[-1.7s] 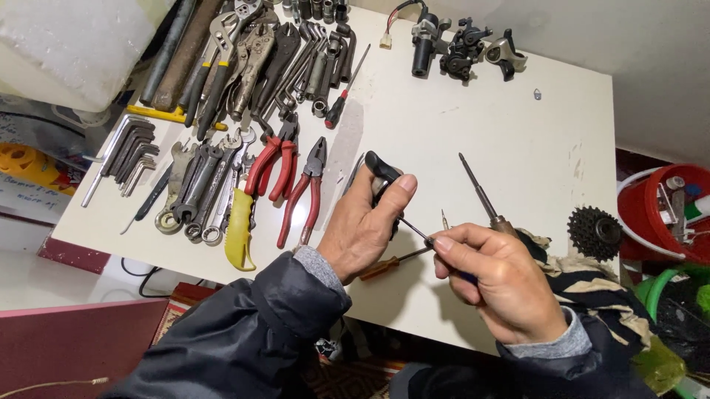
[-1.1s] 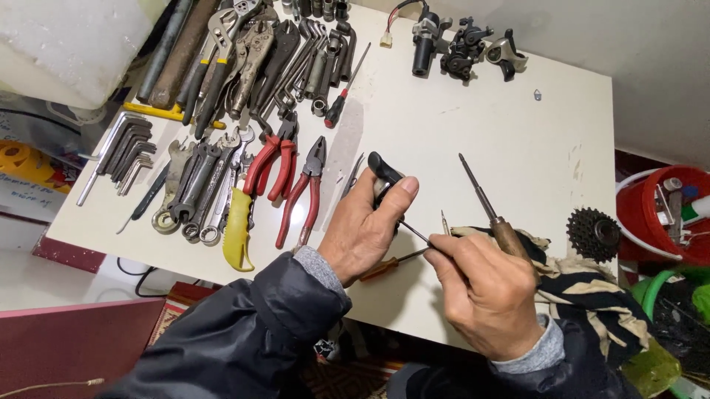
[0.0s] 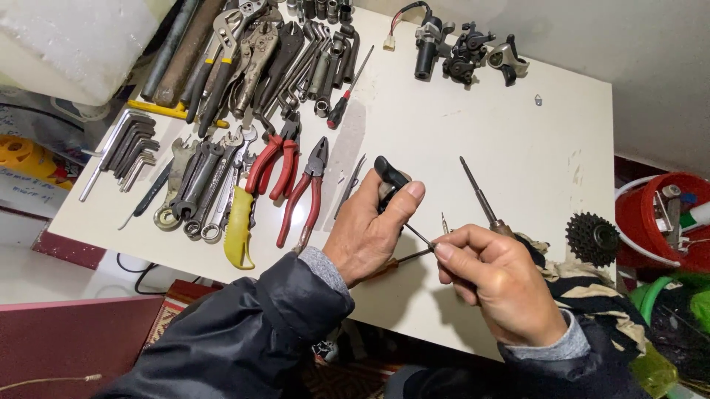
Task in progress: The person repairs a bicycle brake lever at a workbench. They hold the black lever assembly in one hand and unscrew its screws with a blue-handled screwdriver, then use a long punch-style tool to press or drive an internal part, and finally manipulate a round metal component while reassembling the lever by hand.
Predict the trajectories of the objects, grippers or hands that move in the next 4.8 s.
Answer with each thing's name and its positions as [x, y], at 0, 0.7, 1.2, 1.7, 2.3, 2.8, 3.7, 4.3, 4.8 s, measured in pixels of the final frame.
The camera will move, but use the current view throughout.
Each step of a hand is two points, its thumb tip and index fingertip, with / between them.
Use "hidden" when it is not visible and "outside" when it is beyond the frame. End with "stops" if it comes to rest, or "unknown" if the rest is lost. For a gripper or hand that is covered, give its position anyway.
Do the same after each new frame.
black and silver bicycle lever assembly: [390, 188] [390, 191] [384, 188] [388, 198] [392, 202] [385, 191] [382, 190] [387, 196] [388, 203]
blue-handled screwdriver: [434, 247] [435, 250] [437, 246] [458, 227] [453, 230] [447, 235] [442, 232] [445, 240] [441, 239]
left hand: [415, 186]/[405, 198] [415, 190]/[407, 199] [408, 182]/[409, 184] [388, 160]/[411, 186] [397, 166]/[412, 191] [407, 185]/[402, 200] [405, 186]/[400, 198] [411, 192]/[400, 206] [395, 165]/[405, 194]
right hand: [438, 250]/[433, 258] [440, 249]/[445, 262] [441, 244]/[448, 257] [455, 241]/[460, 225] [452, 240]/[455, 223] [446, 244]/[446, 233] [449, 240]/[442, 240] [456, 237]/[448, 244] [446, 252]/[438, 241]

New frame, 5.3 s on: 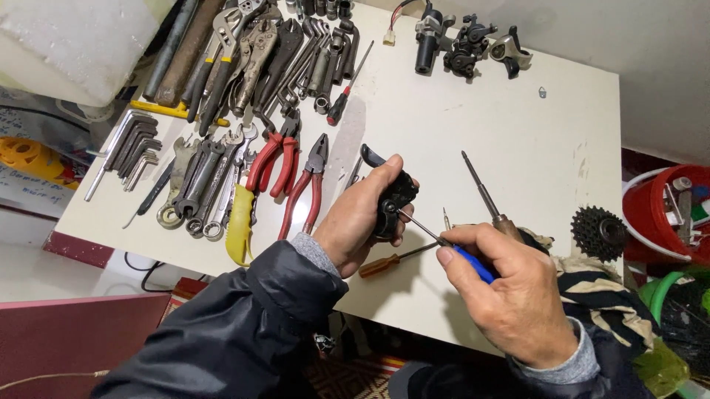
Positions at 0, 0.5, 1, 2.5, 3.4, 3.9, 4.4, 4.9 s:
black and silver bicycle lever assembly: [393, 199] [393, 200] [396, 202] [386, 186] [386, 180] [387, 199] [389, 202] [386, 191]
blue-handled screwdriver: [445, 243] [441, 245] [436, 244] [431, 250] [433, 243] [469, 221] [481, 225] [479, 245]
left hand: [396, 156]/[411, 190] [398, 157]/[409, 191] [405, 163]/[401, 196] [409, 180]/[405, 184] [409, 172]/[402, 193] [380, 151]/[412, 186] [388, 160]/[409, 188] [383, 150]/[409, 172]
right hand: [443, 255]/[444, 241] [441, 255]/[441, 240] [436, 255]/[435, 241] [431, 256]/[432, 251] [433, 249]/[431, 255] [461, 230]/[464, 217] [474, 235]/[485, 230] [503, 246]/[518, 227]

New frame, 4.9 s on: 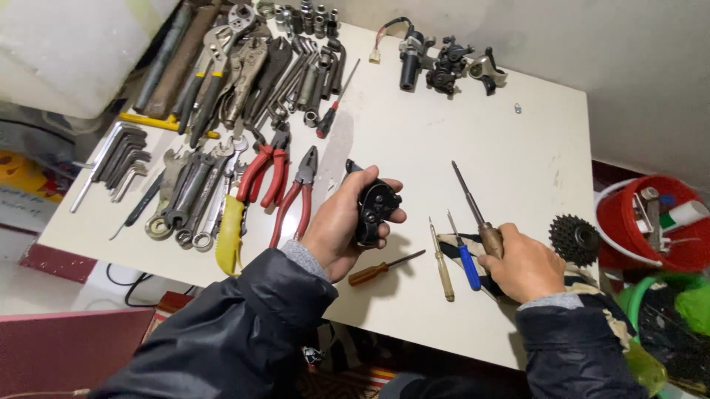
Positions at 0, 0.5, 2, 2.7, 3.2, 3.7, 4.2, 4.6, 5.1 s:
black and silver bicycle lever assembly: [375, 206] [355, 191] [359, 196] [355, 205] [346, 193] [355, 193] stops
long wooden-handled screwdriver: [484, 226] [476, 240] [443, 288] [442, 302] [428, 292] [442, 291] [436, 291] [433, 298] [433, 301]
left hand: [372, 168]/[397, 188] [351, 155]/[371, 174] [358, 154]/[363, 180] [362, 167]/[359, 193] [364, 173]/[350, 199] [370, 173]/[365, 183] [372, 171]/[354, 198] [371, 171]/[344, 199] [373, 172]/[347, 199]
right hand: [486, 260]/[500, 241] [503, 278]/[502, 225] [478, 310]/[476, 258] [498, 277]/[477, 266] [464, 318]/[467, 271] [480, 311]/[479, 278] [467, 314]/[469, 277] [461, 324]/[468, 293] [457, 333]/[464, 295]

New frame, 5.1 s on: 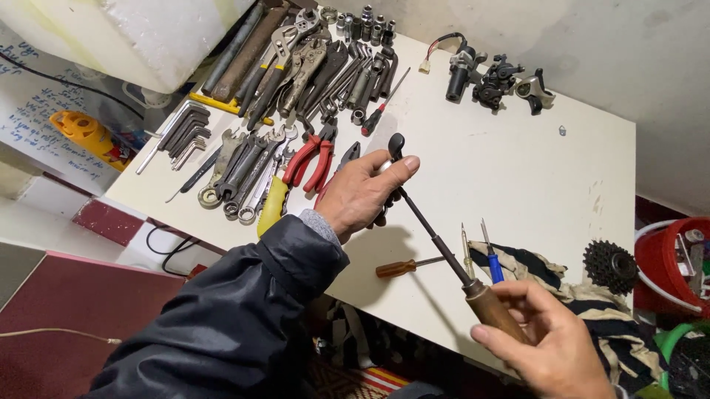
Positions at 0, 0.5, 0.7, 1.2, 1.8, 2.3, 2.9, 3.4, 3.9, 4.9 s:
long wooden-handled screwdriver: [466, 279] [468, 277] [475, 262] [474, 264] [482, 266] [478, 282] [465, 284] [469, 296] [466, 294] [476, 289]
left hand: [414, 158]/[386, 183] [418, 158]/[393, 180] [417, 153]/[384, 174] [411, 157]/[376, 176] [428, 167]/[410, 170] [420, 182]/[404, 191] [421, 177]/[405, 185] [421, 183]/[404, 192] stops
right hand: [477, 332]/[487, 296] [482, 332]/[481, 290] [484, 294]/[501, 258] [478, 295]/[494, 266] [483, 296]/[499, 268] [477, 309]/[493, 277] [470, 327]/[481, 281] [489, 319]/[465, 305] [480, 323]/[464, 304] [473, 308]/[495, 285]

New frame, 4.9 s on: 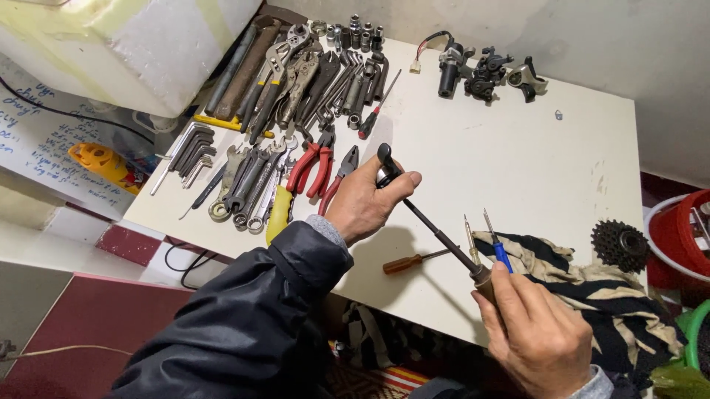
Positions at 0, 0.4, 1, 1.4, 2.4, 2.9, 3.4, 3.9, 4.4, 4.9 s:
black and silver bicycle lever assembly: [387, 175] [400, 181] [398, 182] [451, 209] [466, 222] [477, 227] [474, 223] stops
long wooden-handled screwdriver: [474, 268] [486, 254] [523, 253] [510, 214] stops
left hand: [415, 174]/[401, 185] [426, 180]/[414, 185] [393, 141]/[411, 162] [457, 213]/[444, 178] [454, 203]/[460, 202] [469, 250]/[482, 195] [471, 244]/[479, 195] [469, 241]/[473, 191] [469, 240]/[471, 192] [471, 242]/[474, 197]
right hand: [477, 291]/[496, 266] [495, 286]/[498, 249] [518, 268]/[539, 260] [485, 259]/[502, 196] [485, 237]/[492, 214] [467, 289]/[530, 203] [461, 260]/[510, 220] [463, 253]/[499, 229] [464, 252]/[494, 229] [498, 248]/[503, 228]

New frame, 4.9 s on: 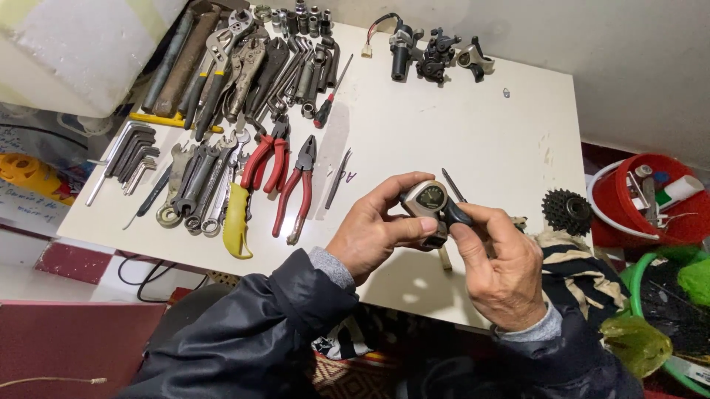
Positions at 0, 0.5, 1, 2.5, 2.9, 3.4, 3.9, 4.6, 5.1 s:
black and silver bicycle lever assembly: [432, 206] [436, 215] [431, 208] [429, 206] [435, 211] [441, 225] [441, 227] [439, 216] [434, 210]
left hand: [432, 225]/[433, 180] [435, 235]/[440, 186] [430, 226]/[434, 179] [428, 225]/[432, 176] [433, 230]/[440, 184] [434, 243]/[445, 204] [432, 244]/[444, 202] [433, 229]/[440, 192] [432, 227]/[435, 184]
right hand: [459, 229]/[462, 209] [472, 221]/[469, 204] [454, 241]/[459, 216] [439, 240]/[455, 224] [476, 215]/[467, 200] [486, 215]/[478, 203] [494, 213]/[482, 200] [420, 260]/[476, 210] [428, 245]/[459, 224]

